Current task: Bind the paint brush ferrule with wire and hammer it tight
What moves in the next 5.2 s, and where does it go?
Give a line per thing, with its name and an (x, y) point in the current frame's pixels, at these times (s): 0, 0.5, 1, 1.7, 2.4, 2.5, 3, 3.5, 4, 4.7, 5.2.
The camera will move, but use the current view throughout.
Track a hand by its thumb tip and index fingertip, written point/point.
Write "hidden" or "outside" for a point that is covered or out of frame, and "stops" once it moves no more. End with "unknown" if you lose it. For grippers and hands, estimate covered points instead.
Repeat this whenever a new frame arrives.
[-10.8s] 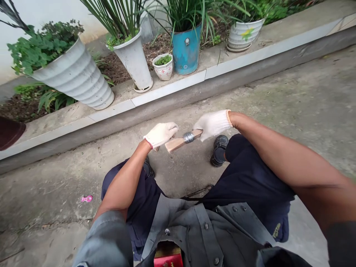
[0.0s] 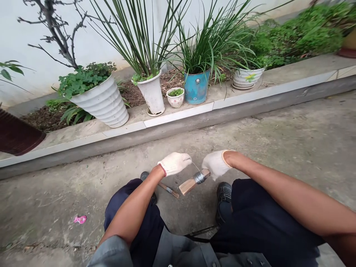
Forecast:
flat wooden stick with thick wire coil: (208, 171) (212, 139) (207, 170) (207, 168) (219, 148) (217, 155) (208, 142) (211, 169) (216, 141) (211, 136) (210, 165)
wooden stick with small wire coil: (166, 188) (167, 190) (167, 193) (168, 194) (172, 191) (172, 192) (172, 194) (173, 196) (174, 196) (175, 198) (176, 199)
thin silver wire: (196, 167) hidden hidden (195, 163) (194, 156) (194, 155) (194, 150) hidden hidden (193, 145) (194, 163)
right hand: (216, 180)/(215, 176) (208, 144)/(208, 142) (212, 179)/(211, 176) (211, 176)/(209, 173) (213, 154)/(212, 151) (214, 162)/(211, 161) (201, 148)/(205, 147) (218, 178)/(216, 175) (212, 146)/(211, 144) (203, 141)/(208, 141) (218, 171)/(215, 170)

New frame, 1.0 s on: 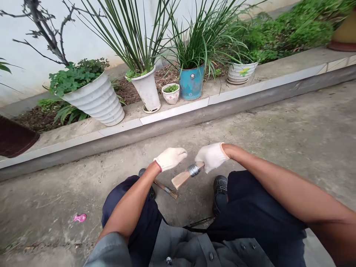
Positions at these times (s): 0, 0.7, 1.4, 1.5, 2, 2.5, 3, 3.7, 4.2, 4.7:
flat wooden stick with thick wire coil: (202, 164) (203, 162) (213, 142) (211, 149) (203, 136) (206, 163) (210, 136) (205, 130) (205, 159) (207, 132)
wooden stick with small wire coil: (164, 188) (165, 189) (169, 186) (169, 187) (169, 188) (170, 190) (171, 191) (172, 192) (172, 193) (174, 198)
thin silver wire: hidden (190, 158) (190, 151) (190, 150) (189, 145) hidden hidden (188, 141) (189, 158) (188, 142)
right hand: (207, 172)/(206, 169) (206, 169)/(204, 167) (208, 148)/(207, 145) (209, 156)/(207, 155) (196, 143)/(200, 141) (213, 171)/(211, 168) (207, 140)/(206, 139) (198, 136)/(202, 136) (213, 164)/(210, 164) (203, 137)/(204, 135)

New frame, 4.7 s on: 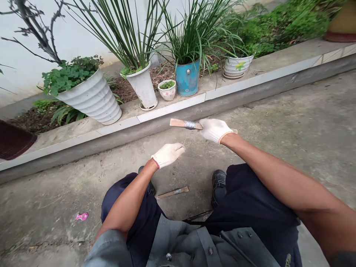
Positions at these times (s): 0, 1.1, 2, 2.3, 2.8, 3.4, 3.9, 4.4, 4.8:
flat wooden stick with thick wire coil: (204, 127) (209, 131) (211, 136) (203, 150) (211, 131) (200, 130) (207, 151) (205, 124) (205, 152)
wooden stick with small wire coil: (172, 193) (176, 200) (180, 203) (182, 205) (183, 202) (189, 202) (197, 200) (198, 198) (200, 196)
thin silver wire: (185, 138) hidden hidden hidden hidden (183, 138) (188, 152) (188, 140) (188, 151)
right hand: (199, 132)/(201, 131) (206, 136)/(205, 135) (209, 144)/(207, 143) (206, 158)/(206, 154) (207, 137)/(207, 135) (194, 136)/(199, 135) (214, 157)/(212, 156) (201, 128)/(203, 127) (212, 155)/(208, 156)

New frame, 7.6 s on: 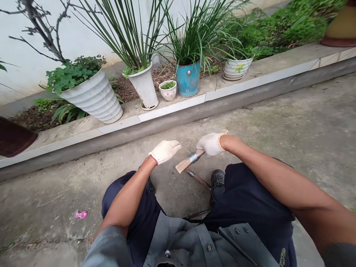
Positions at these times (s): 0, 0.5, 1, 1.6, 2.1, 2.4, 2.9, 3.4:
flat wooden stick with thick wire coil: (202, 151) (201, 125) (203, 146) (210, 132) (199, 134) (211, 131) (203, 151) (210, 141)
wooden stick with small wire coil: (199, 179) (195, 176) (198, 176) (194, 173) (193, 171) (191, 166) hidden hidden
thin silver wire: (186, 150) (189, 139) (185, 147) hidden hidden hidden hidden hidden
left hand: (180, 146)/(179, 151) (188, 152)/(185, 160) (179, 145)/(178, 151) (185, 151)/(183, 156) (184, 149)/(182, 156) (184, 150)/(183, 155) (182, 147)/(181, 153) (187, 154)/(185, 158)
right hand: (210, 154)/(206, 155) (197, 129)/(199, 128) (206, 151)/(204, 150) (206, 136)/(206, 135) (193, 144)/(197, 141) (207, 137)/(208, 134) (205, 159)/(205, 155) (209, 143)/(209, 142)

